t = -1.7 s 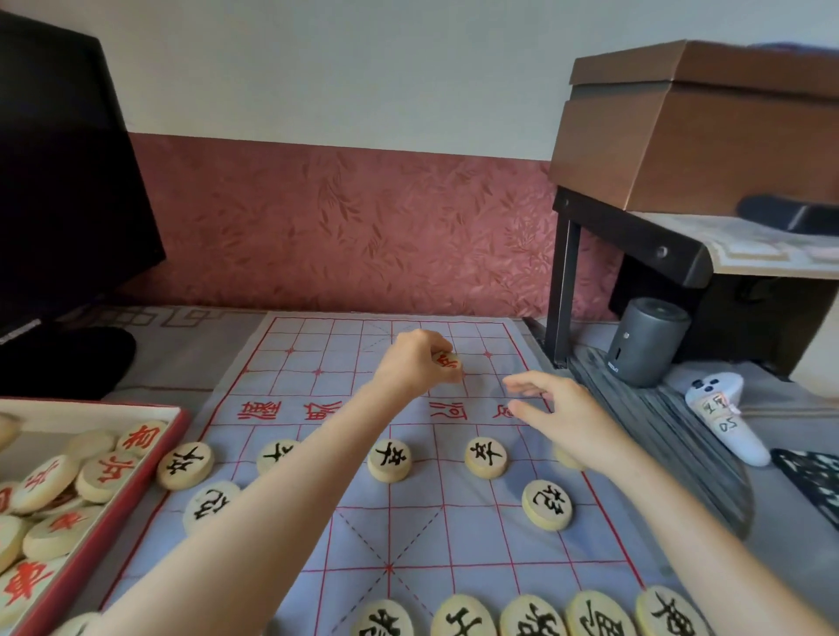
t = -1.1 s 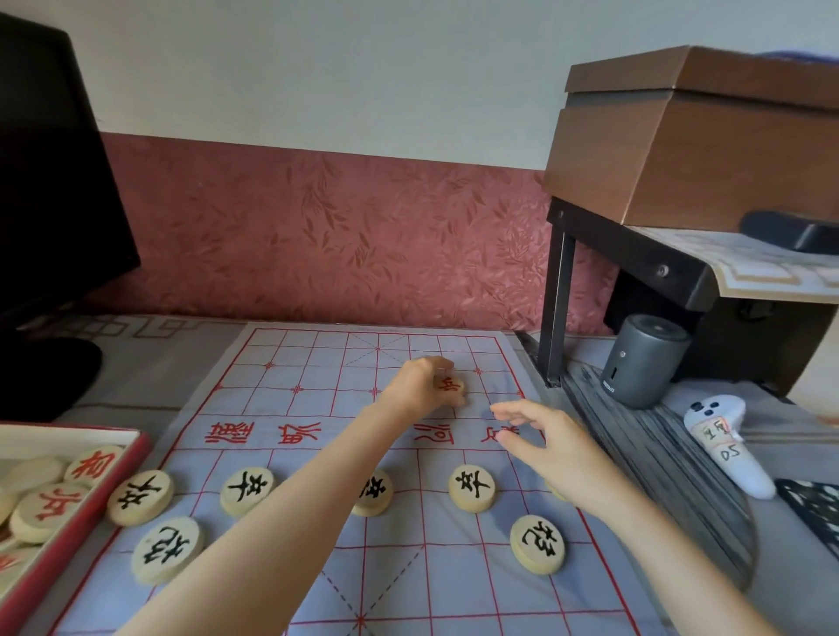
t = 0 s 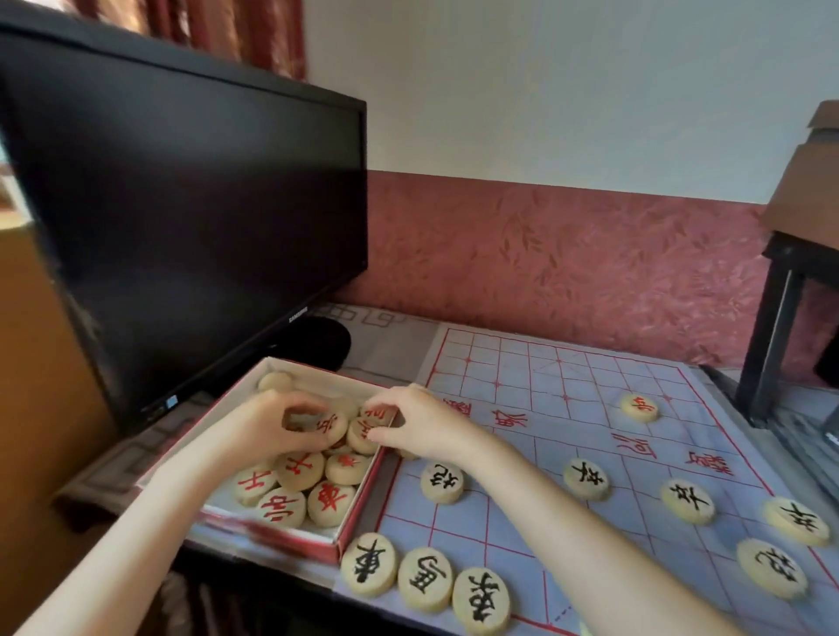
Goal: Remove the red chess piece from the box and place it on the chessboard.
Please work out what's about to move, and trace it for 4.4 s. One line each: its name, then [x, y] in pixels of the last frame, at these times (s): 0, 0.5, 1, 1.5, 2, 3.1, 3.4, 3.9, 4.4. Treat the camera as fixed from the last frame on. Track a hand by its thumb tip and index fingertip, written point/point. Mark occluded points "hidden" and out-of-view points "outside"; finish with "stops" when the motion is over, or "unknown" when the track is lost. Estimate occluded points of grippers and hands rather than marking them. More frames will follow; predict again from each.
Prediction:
red soldier chess piece: [328, 426] [323, 411] [475, 379] [567, 382] [570, 392] stops
red soldier chess piece: [367, 431] [365, 421] [530, 384] [695, 405] [735, 418] [723, 422] stops
left hand: [333, 441]/[334, 403] [336, 434]/[330, 388] [486, 401]/[476, 362] [577, 397]/[564, 371] [584, 404]/[568, 368] [373, 404]/[378, 385] [350, 437]/[340, 417] [358, 438]/[342, 414] [355, 433]/[337, 404]
right hand: [365, 433]/[359, 402] [351, 426]/[355, 389] [514, 391]/[513, 363] [679, 411]/[680, 387] [717, 418]/[726, 401] [437, 392]/[425, 371] [378, 411]/[375, 389] [374, 418]/[375, 391] [368, 422]/[378, 392]

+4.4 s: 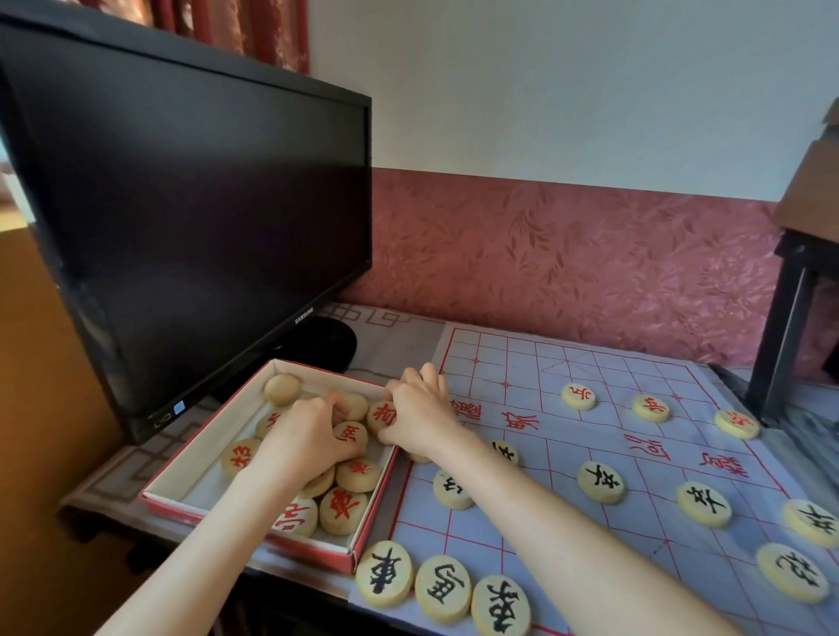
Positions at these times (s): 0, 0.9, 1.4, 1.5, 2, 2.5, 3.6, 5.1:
red horse chess piece: [349, 434] [518, 370] [585, 348] [588, 347] [616, 342] [664, 350] [654, 355] [654, 355]
red elephant chess piece: [383, 416] [593, 363] [633, 349] [628, 348] stops
red advisor chess piece: [319, 480] hidden hidden hidden hidden hidden hidden [346, 427]
red chariot chess piece: [358, 473] hidden hidden hidden hidden hidden hidden [395, 423]
left hand: [367, 436]/[348, 407] [536, 371]/[525, 356] [601, 351]/[590, 337] [602, 350]/[592, 337] [629, 347]/[621, 336] [667, 347]/[656, 348] [552, 328]/[561, 326] [362, 450]/[367, 403]
right hand: [379, 425]/[388, 393] [586, 376]/[587, 351] [623, 357]/[632, 342] [619, 353]/[630, 339] [655, 341]/[659, 328] [722, 363]/[713, 349] [604, 362]/[592, 350] [380, 438]/[379, 391]

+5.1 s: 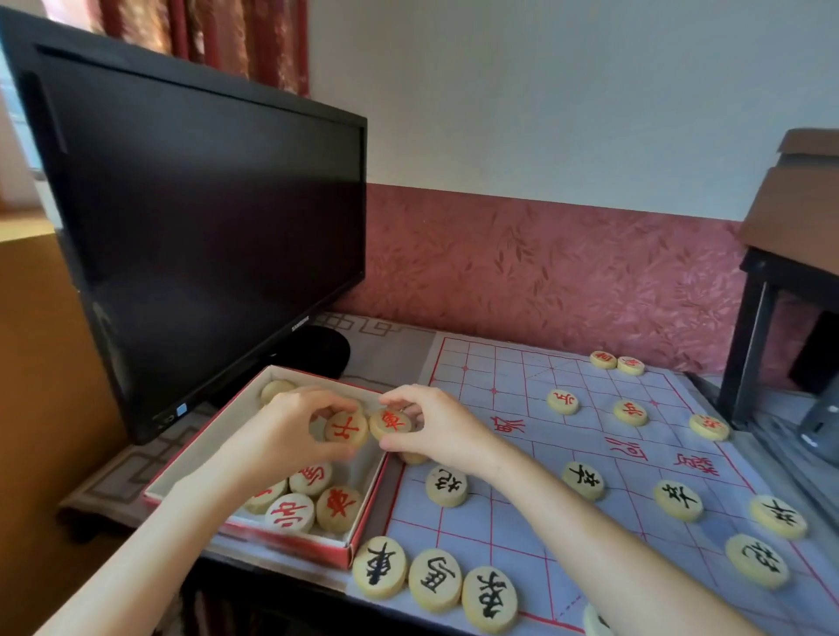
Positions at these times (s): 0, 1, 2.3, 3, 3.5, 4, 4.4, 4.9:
red advisor chess piece: [345, 428] [581, 362] [575, 357] stops
red chariot chess piece: [391, 424] [680, 382] [660, 373] [668, 371] stops
red horse chess piece: [311, 476] [311, 476] [311, 476] [311, 476] [311, 476] [311, 476] [318, 463] [323, 455]
red chariot chess piece: [338, 507] [338, 507] [338, 507] [338, 507] [338, 507] [343, 504] [356, 479] [362, 453]
left hand: [359, 450]/[364, 405] [591, 373]/[586, 352] [585, 360]/[574, 336] [539, 347]/[541, 336] [408, 360]/[417, 348] [299, 461]/[321, 448] [316, 477]/[327, 436] [330, 475]/[341, 425]
right hand: [376, 439]/[375, 394] [672, 383]/[680, 362] [655, 349]/[654, 330] [603, 367]/[592, 355] [470, 377]/[458, 367] [333, 513]/[328, 464] [355, 481]/[352, 452] [348, 464]/[351, 422]

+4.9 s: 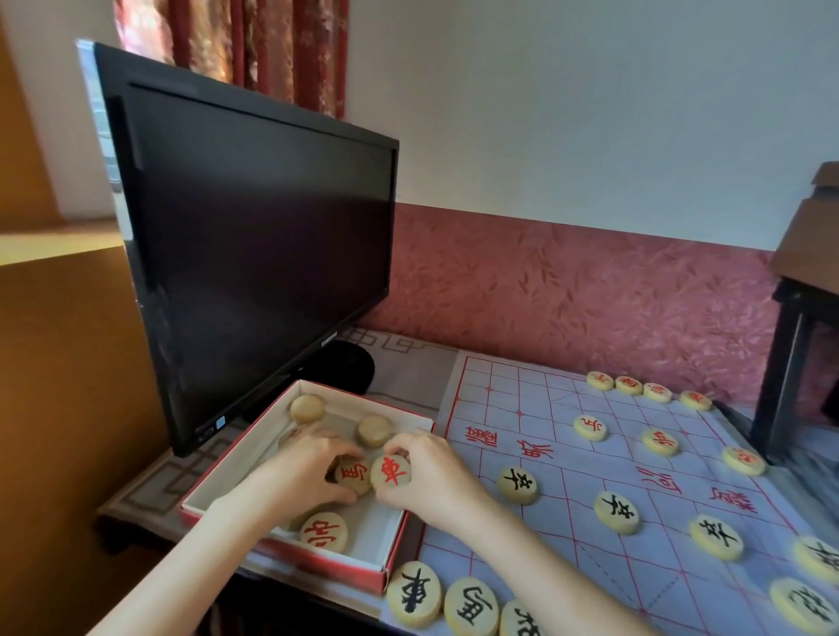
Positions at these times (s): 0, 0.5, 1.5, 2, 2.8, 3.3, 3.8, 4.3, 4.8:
red horse chess piece: [351, 473] [401, 421] [494, 350] [494, 359] stops
red chariot chess piece: [391, 473] [477, 425] [555, 377] [536, 370] [469, 355] stops
red cannon chess piece: hidden hidden hidden hidden hidden [308, 464] [303, 465] [348, 449] [399, 438]
left hand: [359, 494]/[369, 444] [410, 443]/[413, 401] [504, 358]/[486, 339] [490, 351]/[479, 335] [440, 348]/[445, 339] [345, 404]/[366, 388] [264, 473]/[292, 450] [305, 437]/[295, 413] [322, 431]/[312, 399]
right hand: [379, 484]/[380, 442] [463, 439]/[466, 403] [546, 382]/[547, 361] [527, 375]/[530, 355] [462, 348]/[467, 336] [378, 413]/[364, 393] [289, 480]/[288, 438] [336, 458]/[339, 415] [389, 448]/[390, 414]

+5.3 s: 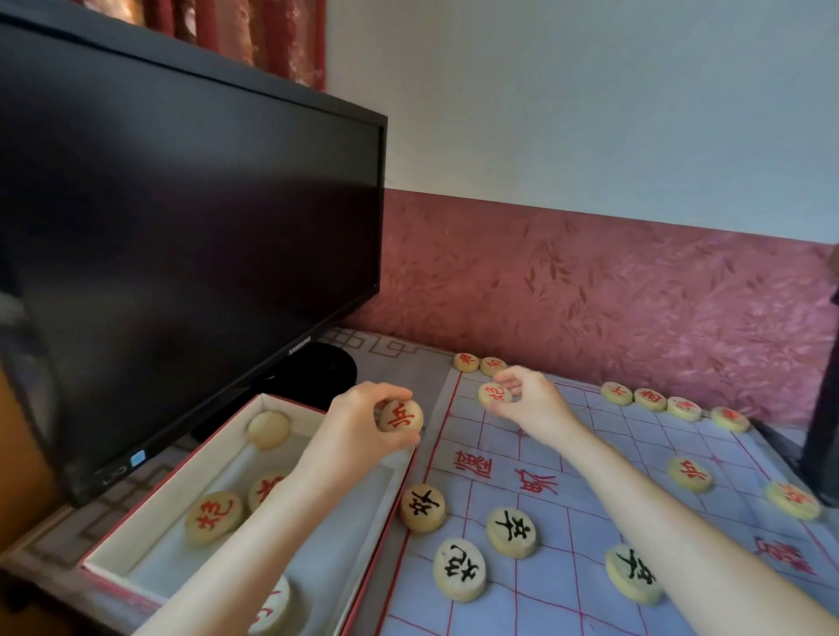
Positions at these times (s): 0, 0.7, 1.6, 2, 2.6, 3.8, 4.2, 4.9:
red soldier chess piece: [400, 417] [426, 405] [523, 427] stops
red advisor chess piece: [237, 556] [237, 556] [237, 556] [234, 556] [230, 557] [362, 471] [504, 407] [554, 376]
red general chess piece: [267, 605] [267, 605] [267, 605] [267, 605] [264, 596] [435, 461] [571, 402] [586, 381]
left hand: [420, 433]/[413, 387] [444, 420]/[440, 383] [536, 435]/[526, 401] [422, 416]/[432, 391] [232, 571]/[270, 510] [381, 497]/[384, 440] [523, 426]/[518, 386] [561, 383]/[556, 360]
right hand: [482, 400]/[492, 377] [475, 395]/[487, 372] [579, 424]/[565, 402] [466, 456]/[448, 435] [258, 610]/[229, 577] [421, 478]/[423, 429] [558, 411]/[561, 377] [580, 385]/[581, 360]

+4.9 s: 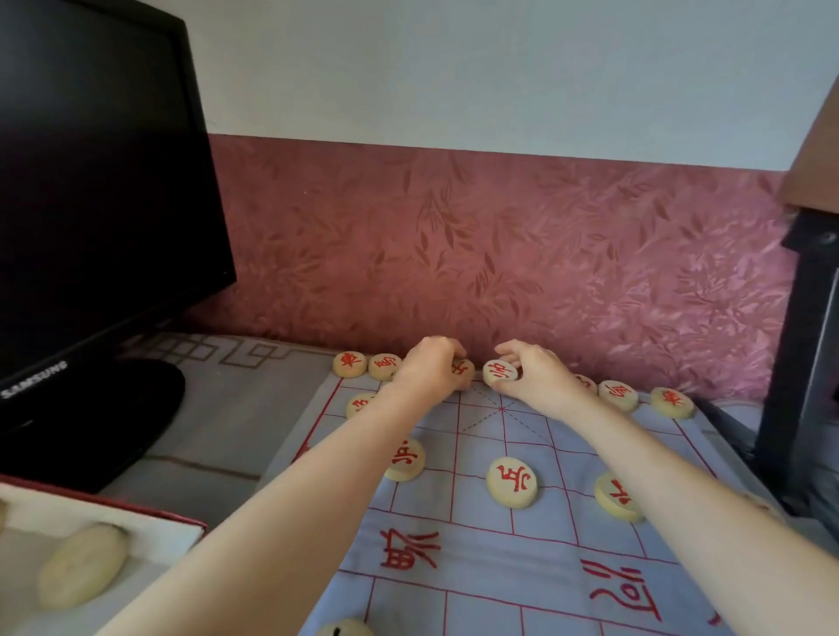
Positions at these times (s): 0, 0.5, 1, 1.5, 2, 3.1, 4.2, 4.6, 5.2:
red elephant chess piece: hidden hidden hidden outside outside outside [267, 410] [420, 364] [423, 368]
red soldier chess piece: hidden hidden hidden [68, 576] hidden [168, 510] [264, 460] hidden hidden
left hand: [469, 379]/[464, 350] [469, 378]/[460, 341] [287, 399]/[319, 379] outside outside outside/[12, 544] [280, 434]/[285, 377] [432, 373]/[427, 344] [433, 377]/[432, 349]
right hand: [492, 379]/[494, 346] [488, 379]/[489, 348] [308, 441]/[292, 400] [47, 622]/[48, 549] [9, 574]/[41, 532] [111, 550]/[144, 456] [368, 376]/[373, 352] [485, 385]/[480, 372] [496, 396]/[484, 373]

